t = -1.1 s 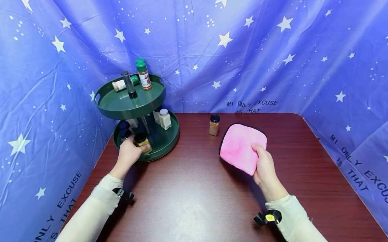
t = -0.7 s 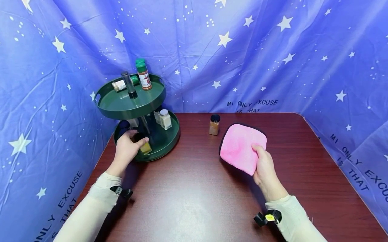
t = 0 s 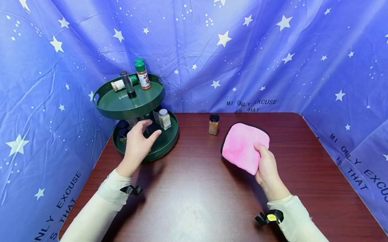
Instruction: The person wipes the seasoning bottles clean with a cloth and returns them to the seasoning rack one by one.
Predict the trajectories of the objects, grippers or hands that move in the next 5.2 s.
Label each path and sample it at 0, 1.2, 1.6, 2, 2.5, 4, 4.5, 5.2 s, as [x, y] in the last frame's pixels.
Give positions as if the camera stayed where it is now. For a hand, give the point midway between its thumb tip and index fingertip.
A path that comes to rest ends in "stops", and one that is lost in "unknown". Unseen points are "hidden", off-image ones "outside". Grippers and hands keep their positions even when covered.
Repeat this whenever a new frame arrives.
black-lidded jar of brown seasoning: [213, 125] [213, 125] [213, 125] [213, 125] [214, 125] [211, 124] [209, 130] [206, 149]
left hand: [160, 126] [207, 125] [214, 124] [216, 123] [217, 122] [217, 123] [215, 130] [212, 149]

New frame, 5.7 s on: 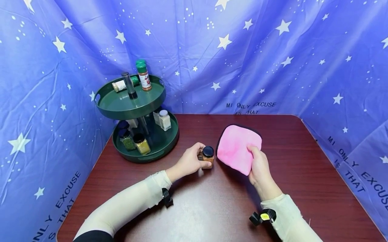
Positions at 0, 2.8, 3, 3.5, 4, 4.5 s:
pink cloth with black edging: [238, 149] [201, 149] [203, 151] [204, 144] [202, 150] [215, 150]
right hand: [252, 146] [206, 155] [217, 159] [216, 151] [209, 157] [224, 158]

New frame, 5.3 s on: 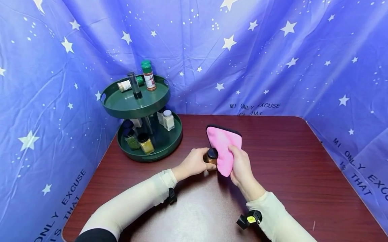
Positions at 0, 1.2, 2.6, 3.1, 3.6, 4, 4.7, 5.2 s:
pink cloth with black edging: [224, 147] [224, 154] [230, 149] [236, 148] [236, 149] [235, 148] [234, 147] [228, 147]
right hand: [232, 147] [232, 154] [243, 148] [248, 146] [249, 147] [248, 147] [246, 145] [240, 146]

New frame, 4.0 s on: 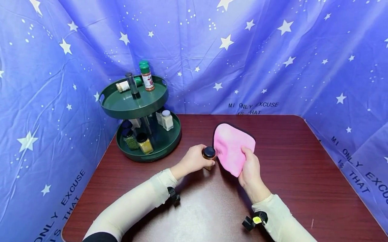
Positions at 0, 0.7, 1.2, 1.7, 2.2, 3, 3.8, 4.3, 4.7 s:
pink cloth with black edging: [233, 147] [232, 146] [227, 146] [222, 151] [226, 147] [224, 147] [232, 147] [235, 146] [235, 146]
right hand: [246, 146] [244, 144] [238, 145] [231, 152] [236, 147] [233, 149] [244, 145] [249, 144] [248, 145]

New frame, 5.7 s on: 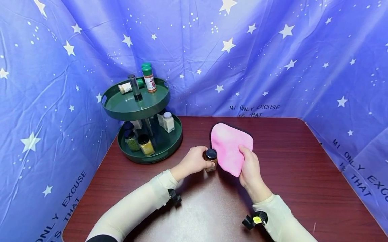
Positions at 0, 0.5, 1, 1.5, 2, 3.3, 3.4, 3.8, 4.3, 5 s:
pink cloth with black edging: [231, 148] [224, 149] [224, 147] [222, 154] [225, 146] [234, 145] stops
right hand: [244, 146] [233, 152] [233, 146] [231, 154] [236, 147] [246, 142] stops

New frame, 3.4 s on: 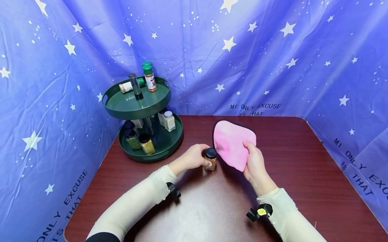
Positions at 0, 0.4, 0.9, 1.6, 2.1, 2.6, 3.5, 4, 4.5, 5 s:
pink cloth with black edging: [235, 144] [235, 145] [235, 146] [233, 146] [230, 146] [223, 155] [224, 153] [224, 155] [226, 152] [230, 150]
right hand: [247, 141] [248, 142] [248, 144] [247, 144] [241, 145] [230, 156] [233, 153] [234, 155] [237, 151] [241, 149]

